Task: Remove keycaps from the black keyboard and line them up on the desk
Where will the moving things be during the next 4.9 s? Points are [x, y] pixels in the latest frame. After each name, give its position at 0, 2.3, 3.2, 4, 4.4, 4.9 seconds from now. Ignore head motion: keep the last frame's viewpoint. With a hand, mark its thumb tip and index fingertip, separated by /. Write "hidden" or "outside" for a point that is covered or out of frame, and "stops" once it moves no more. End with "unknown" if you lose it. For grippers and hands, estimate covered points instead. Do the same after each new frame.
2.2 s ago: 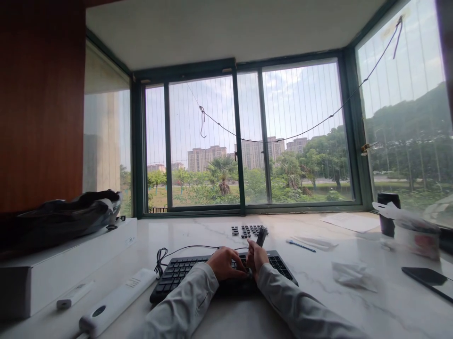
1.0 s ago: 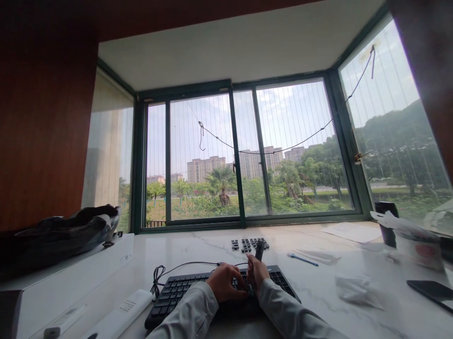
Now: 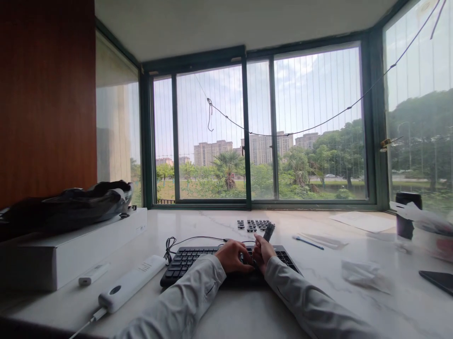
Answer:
black keycap puller: [268, 234] hidden [273, 233] [260, 240] [256, 249] [261, 232]
left hand: [253, 272]/[254, 265] [251, 269]/[248, 265] [252, 269]/[251, 263] [251, 269]/[248, 265] [250, 269]/[247, 266] [252, 254]/[249, 253]

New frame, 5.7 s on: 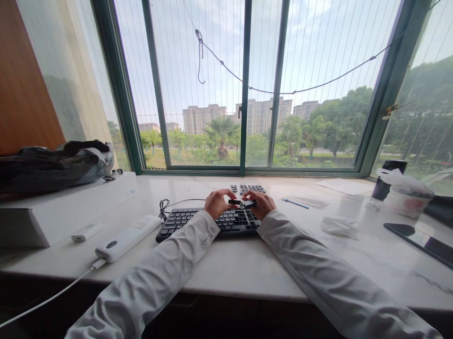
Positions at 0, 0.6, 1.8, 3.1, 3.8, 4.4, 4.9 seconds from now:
black keycap puller: [249, 204] [248, 209] [251, 199] [245, 203] [245, 203] [250, 202] [258, 200]
left hand: [240, 207]/[235, 199] [240, 205]/[236, 197] [234, 204]/[235, 198] [235, 206]/[238, 202] [236, 206]/[238, 203] [233, 200]/[235, 201] [230, 194]/[231, 194]
right hand: [246, 201]/[243, 199] [242, 206]/[240, 200] [250, 199]/[249, 196] [249, 206]/[244, 201] [249, 206]/[244, 201] [258, 204]/[256, 202] [268, 204]/[266, 201]

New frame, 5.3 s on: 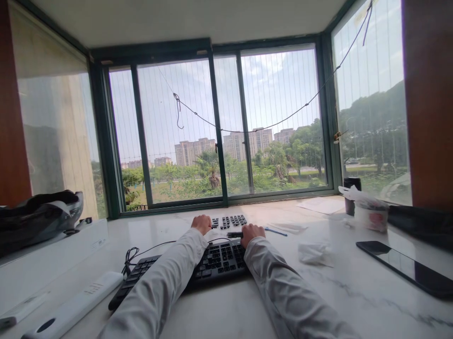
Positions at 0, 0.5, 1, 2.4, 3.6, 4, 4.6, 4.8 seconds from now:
black keycap puller: [234, 234] [234, 234] hidden [225, 234] hidden hidden [222, 234] [222, 234]
left hand: [211, 229]/[211, 228] [213, 229]/[213, 228] [213, 229]/[213, 228] [212, 265]/[213, 257] [208, 280]/[212, 266] stops

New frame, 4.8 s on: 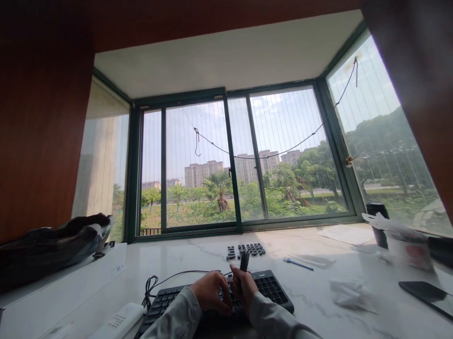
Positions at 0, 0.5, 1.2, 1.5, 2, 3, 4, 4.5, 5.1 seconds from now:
black keycap puller: [243, 264] [246, 263] [249, 264] [246, 264] [236, 273] [249, 264] [242, 275] [238, 277] [237, 277]
black keycap: hidden hidden hidden hidden hidden [230, 296] [229, 269] [230, 269] [227, 275]
left hand: [233, 317]/[234, 304] [232, 315]/[232, 306] [231, 318]/[230, 307] [230, 317]/[230, 306] [230, 317]/[230, 306] [231, 301]/[233, 292] [231, 274]/[229, 266] [231, 274]/[231, 267] [226, 281]/[231, 271]
right hand: [230, 261]/[237, 280] [231, 261]/[239, 278] [234, 266]/[241, 279] [233, 260]/[240, 280] [222, 274]/[229, 295] [232, 263]/[242, 279] [241, 275]/[237, 267] [239, 276]/[236, 270] [243, 279]/[239, 272]

